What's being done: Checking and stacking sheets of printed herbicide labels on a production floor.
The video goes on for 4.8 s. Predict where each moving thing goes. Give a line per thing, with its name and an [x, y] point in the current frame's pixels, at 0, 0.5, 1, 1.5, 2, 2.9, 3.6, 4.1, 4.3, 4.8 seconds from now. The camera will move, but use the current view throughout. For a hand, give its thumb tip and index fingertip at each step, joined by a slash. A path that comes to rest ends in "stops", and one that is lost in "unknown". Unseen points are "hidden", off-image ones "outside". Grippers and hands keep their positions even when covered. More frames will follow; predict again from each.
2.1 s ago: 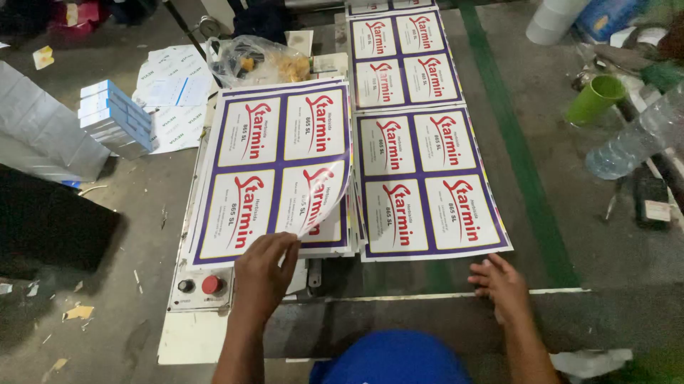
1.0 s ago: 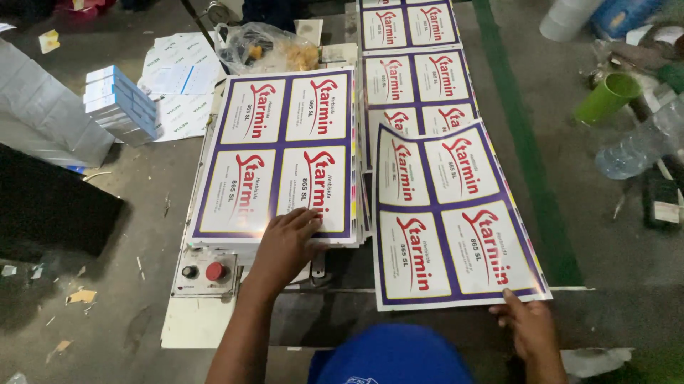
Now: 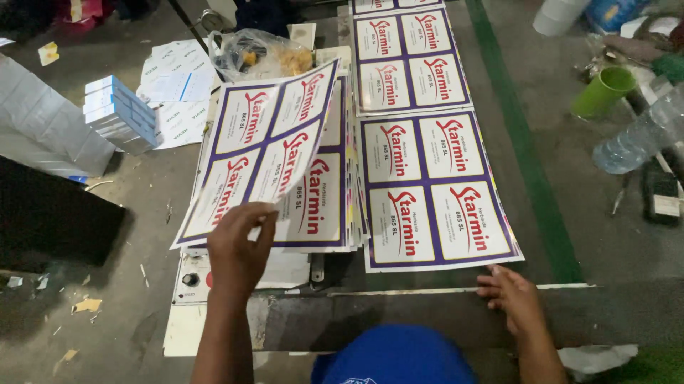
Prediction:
Starmin label sheet: [264, 147] [329, 193] [402, 201] [446, 224] [433, 202] [419, 69] stops
Starmin label sheet: [318, 176] [318, 176] [318, 176] [283, 152] [286, 160] [335, 175] [394, 179] [449, 207] [443, 206] [390, 56]
Starmin label sheet: hidden hidden hidden hidden hidden [258, 223] [264, 200] [297, 171] [303, 178] [304, 188]
left hand: [273, 214]/[269, 209] [420, 296]/[411, 281] [330, 256]/[318, 226] [305, 225]/[302, 221] [310, 239]/[307, 236] [344, 268]/[338, 262] [344, 273]/[328, 246] [326, 267]/[320, 244] [316, 260]/[318, 245] [317, 264]/[318, 248]
right hand: [498, 270]/[490, 268] [426, 275]/[413, 273] [493, 281]/[488, 277] [531, 306]/[528, 302] [504, 283]/[501, 279] [392, 283]/[385, 266] [465, 273]/[459, 268] [514, 288]/[511, 281] [503, 285]/[498, 280] [496, 241]/[489, 241]

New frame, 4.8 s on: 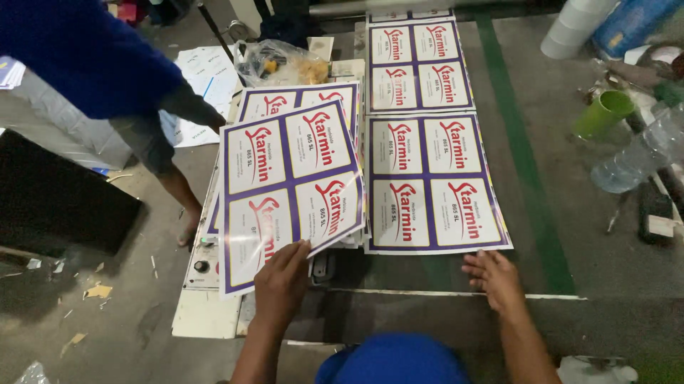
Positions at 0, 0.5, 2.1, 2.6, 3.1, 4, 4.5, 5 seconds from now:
Starmin label sheet: [291, 183] [340, 192] [412, 193] [267, 77] stops
left hand: [303, 259]/[305, 244] [383, 284]/[386, 265] unknown
right hand: [481, 250]/[475, 251] [419, 274]/[411, 270] [490, 279]/[486, 282] [443, 253]/[440, 243] [363, 232]/[361, 224] [368, 242]/[379, 233] [366, 239]/[380, 227] [359, 246]/[374, 235]

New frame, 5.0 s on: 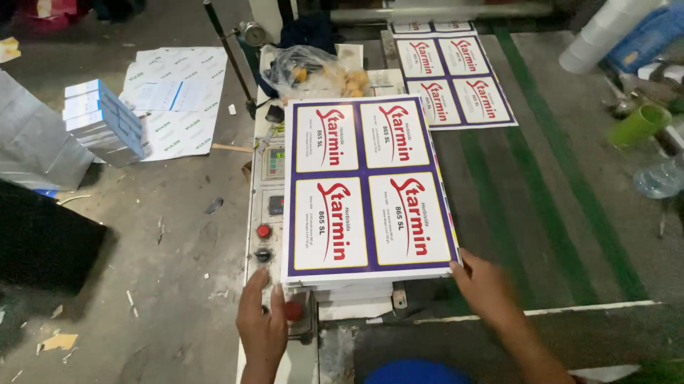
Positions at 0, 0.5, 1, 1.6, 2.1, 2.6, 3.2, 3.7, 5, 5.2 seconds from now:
thick bundle of Starmin label sheets: [363, 174] [366, 176] [358, 178] [368, 169] [390, 187] [395, 194] [395, 205] [407, 202] [391, 133] [386, 136]
left hand: [277, 288]/[258, 269] [296, 264]/[291, 246] [282, 243]/[280, 241] [278, 175]/[308, 197] [335, 176]/[319, 183] [364, 169]/[344, 194] [340, 200]/[343, 197] [338, 199]/[343, 191] [292, 183]/[280, 147] [288, 177]/[280, 153]
right hand: [453, 265]/[460, 251] [459, 229]/[438, 232] [423, 243]/[417, 229] [456, 151]/[422, 165] [453, 186]/[444, 193] [430, 177]/[445, 186] [441, 194]/[444, 196] [467, 188]/[456, 190] [482, 154]/[482, 128] [476, 158]/[475, 139]

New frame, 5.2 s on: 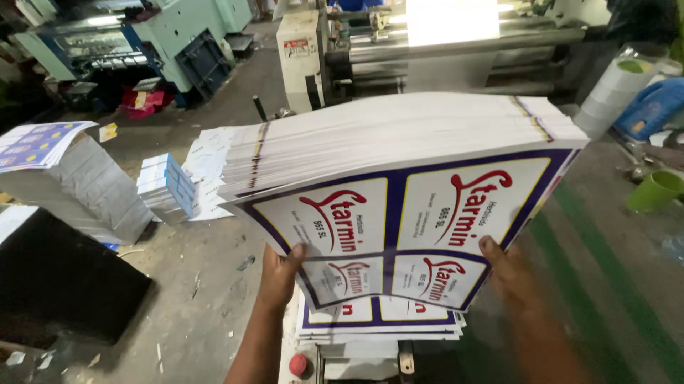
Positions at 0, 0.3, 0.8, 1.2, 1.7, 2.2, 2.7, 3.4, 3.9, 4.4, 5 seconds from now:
thick bundle of Starmin label sheets: [393, 219] [404, 206] [407, 224] [399, 224] [399, 221] [402, 214] [395, 214] [368, 225] [365, 222] [382, 234] [409, 244]
left hand: [301, 252]/[297, 229] [334, 257]/[321, 242] [300, 251]/[298, 236] [299, 247]/[304, 225] [295, 245]/[302, 243] [292, 265]/[295, 250] [294, 264]/[301, 250] [303, 222]/[302, 244] [302, 225]/[297, 248] [320, 244]/[310, 241] [403, 345]/[399, 318]
right hand: [484, 242]/[483, 223] [463, 249]/[470, 237] [491, 237]/[490, 220] [480, 235]/[476, 215] [476, 249]/[481, 228] [489, 257]/[499, 238] [485, 259]/[477, 236] [425, 225]/[418, 243] [416, 235]/[408, 241] [420, 238]/[422, 244] [423, 233]/[436, 237]

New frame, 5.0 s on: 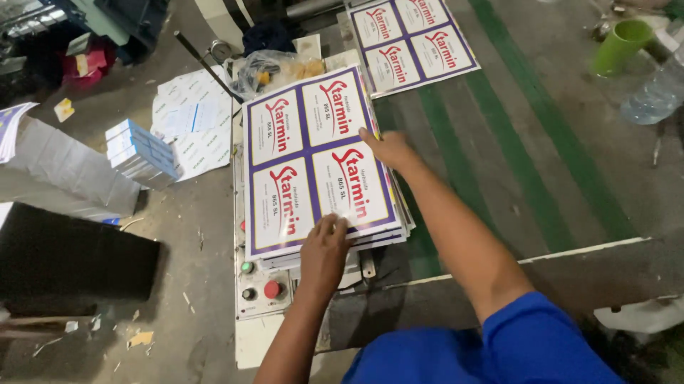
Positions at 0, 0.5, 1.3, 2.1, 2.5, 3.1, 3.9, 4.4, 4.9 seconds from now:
thick bundle of Starmin label sheets: [309, 154] [386, 128] stops
Starmin label sheet: [309, 154] [335, 154] [413, 151] [483, 158] [497, 145] [515, 117] outside stops
left hand: [351, 245]/[344, 223] [354, 248]/[344, 229] [430, 261]/[433, 242] [239, 304]/[225, 311] [244, 298]/[235, 308] [244, 299]/[234, 308] [242, 299]/[235, 308] [240, 301]/[222, 309] [380, 268]/[358, 244]
right hand: [366, 136]/[385, 136] [452, 230]/[457, 201] [450, 255]/[435, 232] [534, 229]/[530, 229] [530, 235]/[525, 232] [513, 214]/[508, 213] [526, 228]/[519, 227] [519, 239]/[511, 234] [516, 239]/[508, 233]

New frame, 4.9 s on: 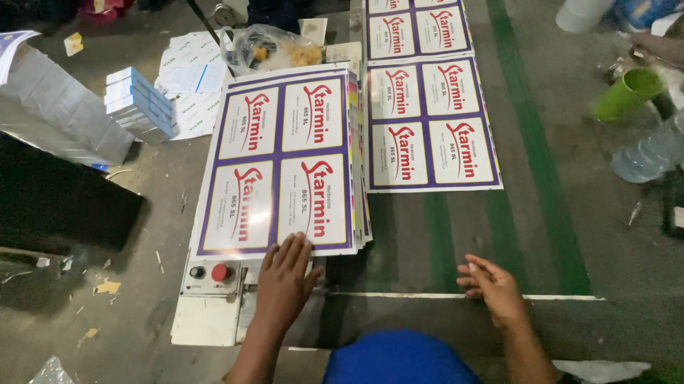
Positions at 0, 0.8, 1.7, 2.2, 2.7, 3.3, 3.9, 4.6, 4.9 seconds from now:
Starmin label sheet: [278, 158] [311, 196] [291, 213] [139, 157] [206, 173] [288, 193] [400, 180] [440, 222] [438, 203]
Starmin label sheet: hidden hidden [419, 207] [447, 184] [435, 153] [414, 117] stops
Starmin label sheet: hidden [272, 113] [272, 113] [272, 113] [272, 113] [272, 113] [272, 113] [249, 159] [264, 156]
left hand: [321, 269]/[305, 241] [369, 272]/[355, 275] [198, 255]/[193, 253] [51, 355]/[43, 356] unknown
right hand: [472, 265]/[467, 256] [381, 279]/[371, 262] [494, 265]/[493, 257] [511, 255]/[512, 251] [473, 211]/[470, 207] [404, 274]/[394, 254] [477, 274]/[472, 270] [510, 314]/[508, 312] [501, 289]/[498, 286]

